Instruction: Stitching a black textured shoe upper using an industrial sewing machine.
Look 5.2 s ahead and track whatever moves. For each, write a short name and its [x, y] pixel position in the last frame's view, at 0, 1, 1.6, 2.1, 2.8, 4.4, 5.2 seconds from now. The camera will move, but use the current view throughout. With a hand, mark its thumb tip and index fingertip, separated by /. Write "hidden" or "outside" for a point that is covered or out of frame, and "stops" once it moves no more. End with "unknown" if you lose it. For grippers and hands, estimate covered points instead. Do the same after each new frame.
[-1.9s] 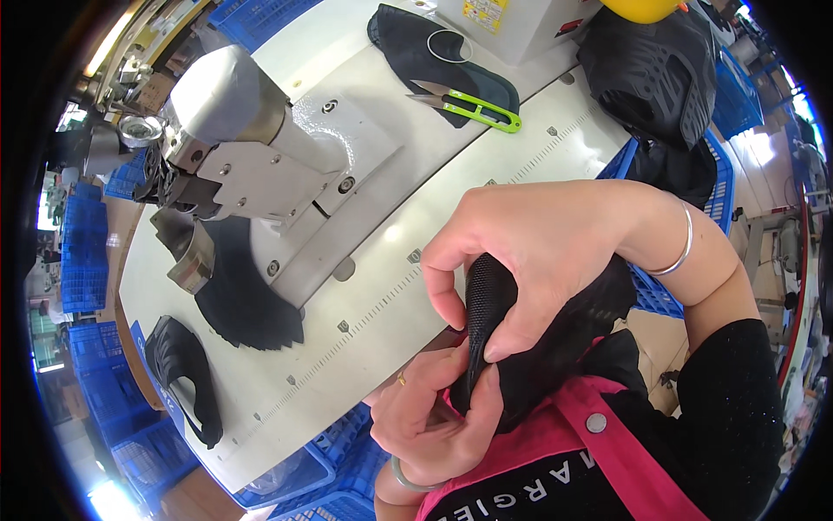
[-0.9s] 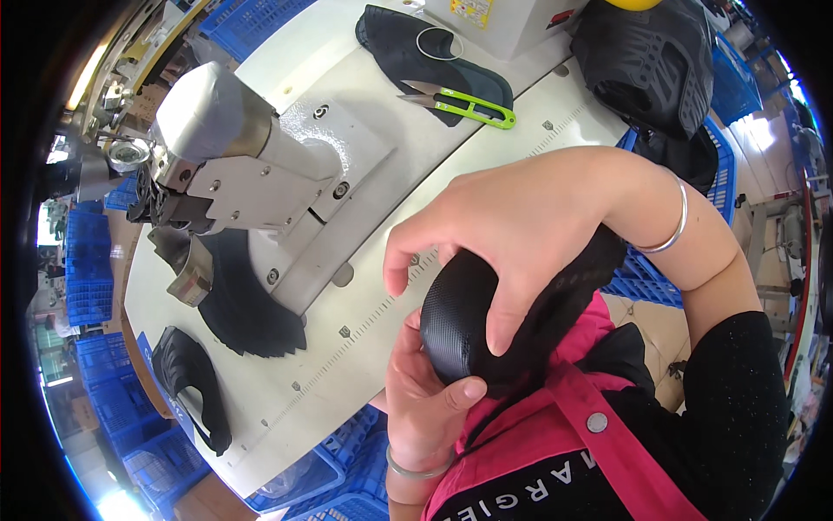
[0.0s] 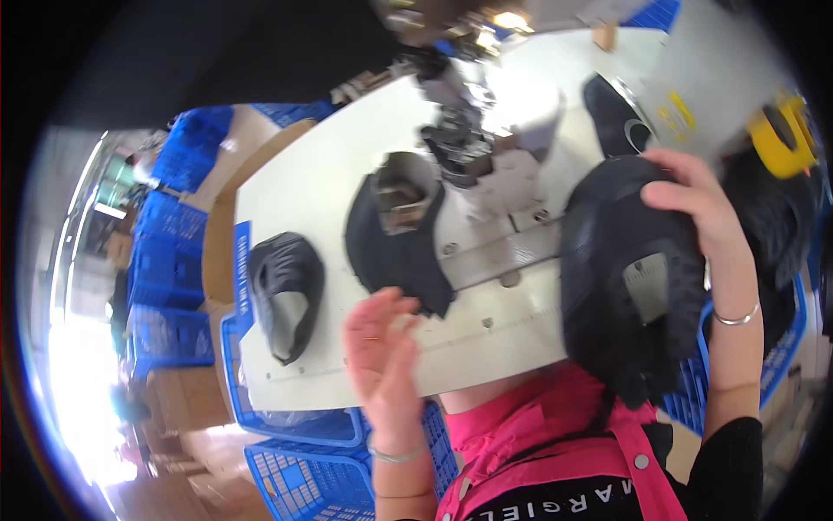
black textured shoe upper: [631, 274] [636, 254] [637, 251] [637, 251] [637, 251] [584, 358] [570, 421]
black textured shoe upper: [286, 294] [367, 350] [526, 352] [545, 367] [554, 388] [288, 313] [288, 313]
left hand: [409, 339]/[377, 297] [330, 389]/[241, 335] [519, 383]/[450, 302] [529, 368]/[521, 357] [527, 395]/[535, 383] [566, 347]/[534, 273] [558, 418]/[547, 333]
right hand: [647, 197]/[631, 173] [631, 162]/[630, 127] [552, 353]/[522, 277] [561, 365]/[555, 343] [573, 377]/[564, 371] [629, 354]/[636, 291] [630, 353]/[611, 329]

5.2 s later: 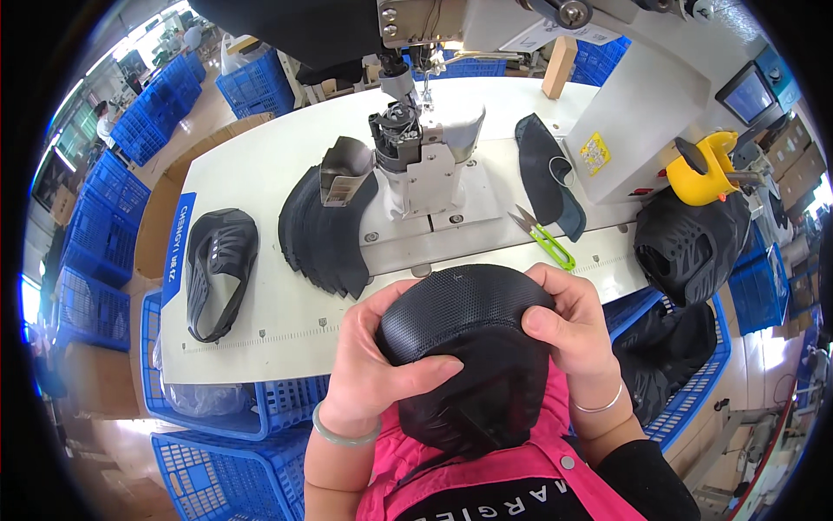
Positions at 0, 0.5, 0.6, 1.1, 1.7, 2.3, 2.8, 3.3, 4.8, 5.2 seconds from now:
black textured shoe upper: [469, 354] [472, 365] [471, 366] [469, 383] [466, 365] [447, 344] [442, 350] [460, 354] stops
left hand: [459, 368]/[450, 292] [447, 352]/[448, 340] [444, 355]/[452, 351] [440, 352]/[472, 340] [424, 339]/[448, 332] [410, 310]/[400, 299] [401, 316]/[406, 299] [416, 302]/[408, 302] [439, 306]/[416, 339] [433, 295]/[431, 318]
right hand: [526, 315]/[510, 300] [499, 328]/[490, 325] [498, 328]/[490, 326] [505, 343]/[493, 338] [491, 304]/[503, 331] [477, 312]/[491, 308] [469, 292]/[483, 285] [471, 293]/[481, 285] [463, 277]/[436, 308] [453, 272]/[439, 309]

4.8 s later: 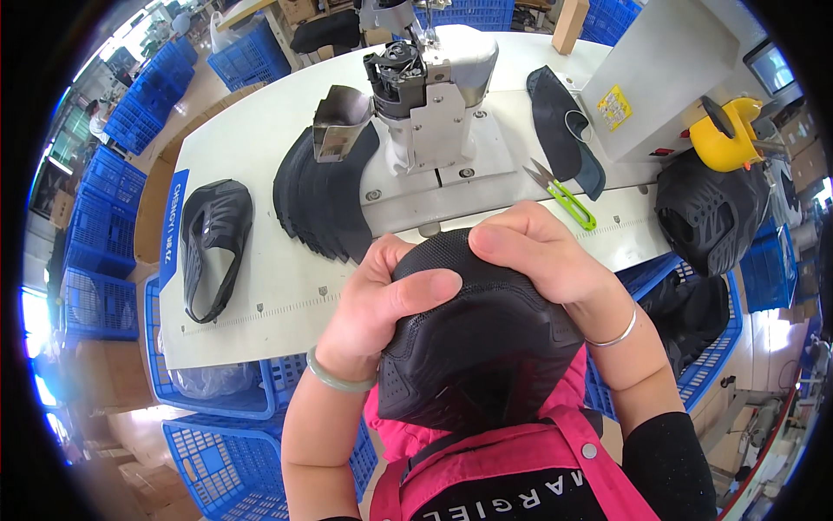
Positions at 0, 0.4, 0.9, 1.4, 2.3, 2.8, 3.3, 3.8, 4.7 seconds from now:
black textured shoe upper: [479, 339] [478, 337] [479, 334] [485, 343] [493, 429] [484, 443] [483, 443] [483, 444] [476, 422]
left hand: [452, 269]/[425, 308] [445, 257]/[443, 283] [438, 276]/[434, 303] [444, 300]/[447, 287] [490, 440]/[489, 422] [480, 447]/[481, 433] [472, 444]/[475, 432] [472, 445]/[474, 432] [475, 440]/[466, 406]
right hand: [480, 234]/[449, 271] [469, 228]/[452, 272] [466, 238]/[493, 281] [471, 271]/[495, 305] [509, 433]/[506, 416] [503, 444]/[496, 426] [501, 443]/[491, 427] [500, 442]/[488, 424] [493, 441]/[486, 398]

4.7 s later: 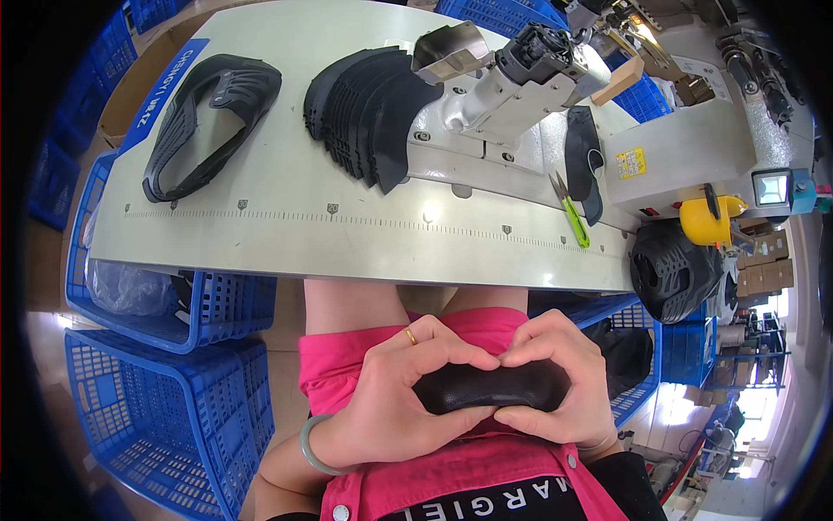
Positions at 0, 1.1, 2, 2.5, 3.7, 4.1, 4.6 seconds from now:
black textured shoe upper: [492, 387] [517, 288] [487, 243] [493, 252] [501, 241] [527, 260] [517, 259]
left hand: [484, 408]/[491, 366] [505, 277]/[502, 263] [481, 174]/[468, 168] [477, 180]/[468, 180] [506, 151]/[480, 168] [529, 166]/[531, 194] [534, 190]/[525, 198]
right hand: [501, 411]/[512, 360] [524, 289]/[544, 257] [506, 189]/[498, 181] [527, 202]/[501, 192] [514, 169]/[518, 194] [552, 181]/[524, 212] [544, 163]/[513, 189]

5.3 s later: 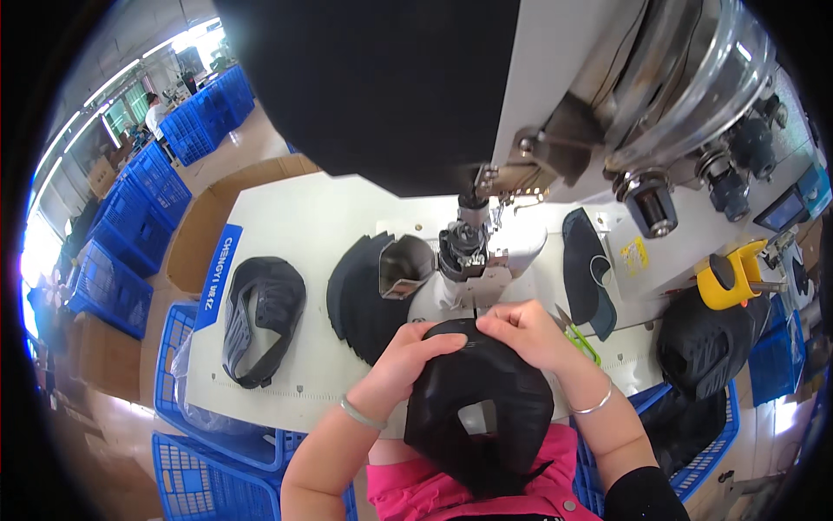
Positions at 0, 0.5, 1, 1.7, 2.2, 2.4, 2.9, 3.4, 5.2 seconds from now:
black textured shoe upper: [478, 401] [466, 401] [464, 400] [446, 388] [344, 348] [351, 355] stops
green thread snips: [577, 337] [577, 337] [577, 337] [577, 337] [570, 334] [579, 333] [370, 386] hidden hidden
left hand: [463, 343]/[469, 343] [411, 317]/[400, 287] [470, 269]/[453, 218] [425, 400]/[403, 347] [295, 326]/[282, 285] [345, 357]/[348, 324] [374, 372]/[400, 330] [371, 239]/[390, 220] [388, 239]/[405, 219]
right hand: [478, 330]/[479, 336] [473, 362]/[477, 328] [475, 401]/[481, 347] [446, 377]/[449, 321] [570, 349]/[577, 325] [582, 348]/[583, 336] [471, 369]/[465, 356] [496, 384]/[492, 378] [489, 379]/[486, 373]

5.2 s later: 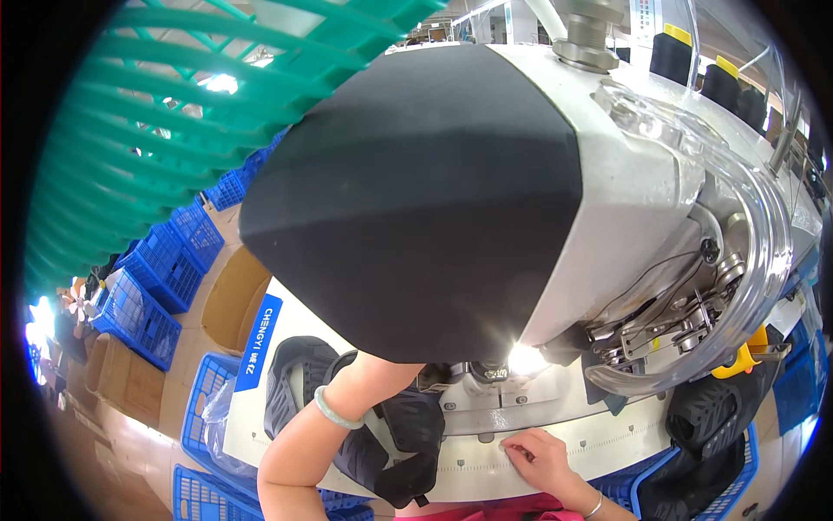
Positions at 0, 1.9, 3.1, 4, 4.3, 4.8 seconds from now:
black textured shoe upper: [394, 436] [394, 436] [383, 416] [329, 414] stops
dark curved fabric piece: [603, 393] [603, 393] [603, 393] [603, 393] [603, 393] [594, 416]
left hand: [425, 336]/[441, 318] [430, 329]/[449, 319] [418, 448]/[387, 448] [413, 351]/[401, 333] [443, 318]/[432, 305] [445, 413]/[440, 411]

